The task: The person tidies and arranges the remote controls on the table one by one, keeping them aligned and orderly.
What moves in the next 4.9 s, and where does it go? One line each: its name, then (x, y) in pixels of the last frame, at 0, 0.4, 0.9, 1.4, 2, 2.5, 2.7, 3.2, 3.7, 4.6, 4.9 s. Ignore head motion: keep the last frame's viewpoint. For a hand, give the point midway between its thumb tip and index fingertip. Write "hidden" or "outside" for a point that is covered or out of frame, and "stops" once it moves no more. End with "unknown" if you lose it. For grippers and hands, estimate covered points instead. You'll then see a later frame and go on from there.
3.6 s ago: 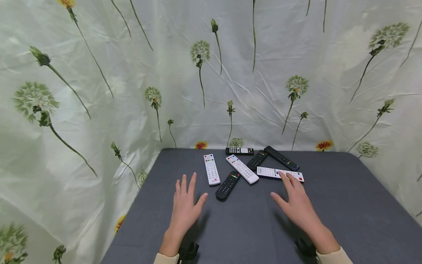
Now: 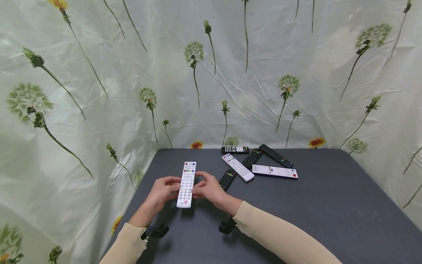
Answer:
white remote with red logo: (187, 184) (179, 196) (175, 202) (173, 203) (171, 203) (173, 198) stops
left hand: (179, 183) (172, 195) (168, 202) (166, 203) (165, 199) (178, 180) (188, 176) (210, 174) (217, 181) stops
right hand: (190, 183) (184, 194) (178, 202) (176, 203) (176, 201) (188, 185) (199, 177) (222, 172) (229, 180) (225, 182) (224, 181)

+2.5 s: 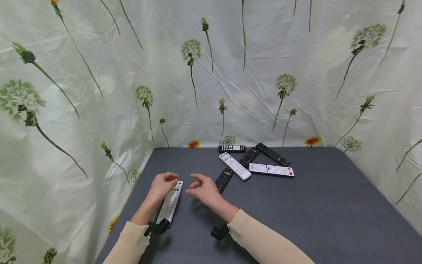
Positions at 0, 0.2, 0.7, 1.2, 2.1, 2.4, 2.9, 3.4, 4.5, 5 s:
black rounded remote: (223, 181) (223, 181) (223, 181) (222, 183) (219, 183) (219, 182) (216, 183) (211, 185) (192, 202) (191, 207)
left hand: (175, 180) (185, 175) (207, 173) (214, 180) (212, 182) (211, 181) (207, 181) (201, 184) (183, 187) (180, 184)
right hand: (185, 184) (196, 176) (219, 171) (226, 178) (223, 181) (222, 180) (219, 179) (212, 182) (195, 194) (194, 199)

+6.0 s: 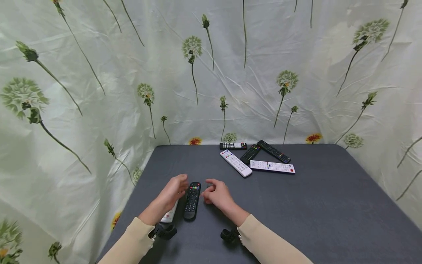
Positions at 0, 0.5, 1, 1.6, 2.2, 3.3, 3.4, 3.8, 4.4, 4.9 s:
white remote with gray buttons: (236, 163) (236, 163) (236, 163) (236, 164) (235, 163) (227, 162) (226, 163) (220, 169) (210, 186) (206, 197)
left hand: (184, 178) (202, 162) (224, 165) (234, 173) (233, 172) (221, 171) (220, 173) (214, 180) (203, 189) (201, 191)
right hand: (203, 189) (229, 169) (248, 166) (247, 171) (242, 171) (231, 168) (229, 168) (223, 174) (215, 191) (212, 201)

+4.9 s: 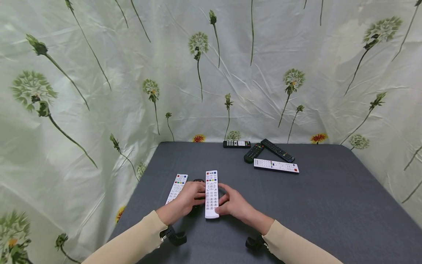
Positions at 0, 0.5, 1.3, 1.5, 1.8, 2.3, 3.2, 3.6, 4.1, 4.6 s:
white remote with gray buttons: (212, 194) (214, 199) (212, 197) (223, 203) stops
left hand: (204, 188) (205, 188) (205, 187) (204, 183) (210, 174) (229, 158) (245, 158) (250, 160) stops
right hand: (215, 198) (216, 203) (216, 202) (220, 198) (232, 184) (260, 159) (288, 156) (295, 160) (297, 167) (293, 163)

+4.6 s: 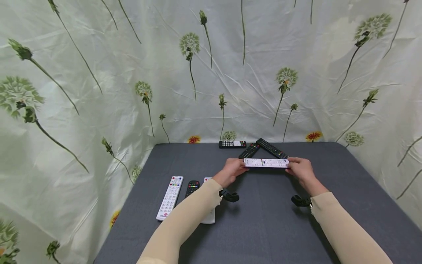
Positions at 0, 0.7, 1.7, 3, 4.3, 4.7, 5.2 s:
white remote with dark sides: (266, 163) (257, 161) (241, 167) (230, 193) (224, 195) stops
left hand: (245, 163) (236, 163) (224, 172) (226, 168) (220, 169) (220, 172) (221, 174)
right hand: (287, 162) (280, 156) (262, 154) (234, 167) (225, 171) stops

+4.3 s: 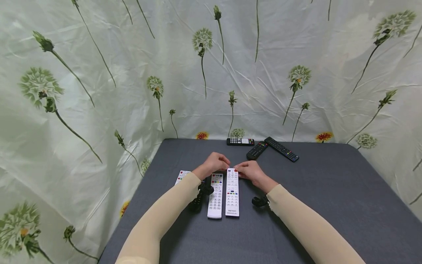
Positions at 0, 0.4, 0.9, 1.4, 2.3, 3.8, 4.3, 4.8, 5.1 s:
left hand: (228, 166) (228, 169) (229, 171) (229, 171) (224, 141) (223, 140) stops
right hand: (233, 168) (234, 169) (234, 171) (235, 171) (249, 144) (250, 144) (249, 144) (249, 142) (250, 139)

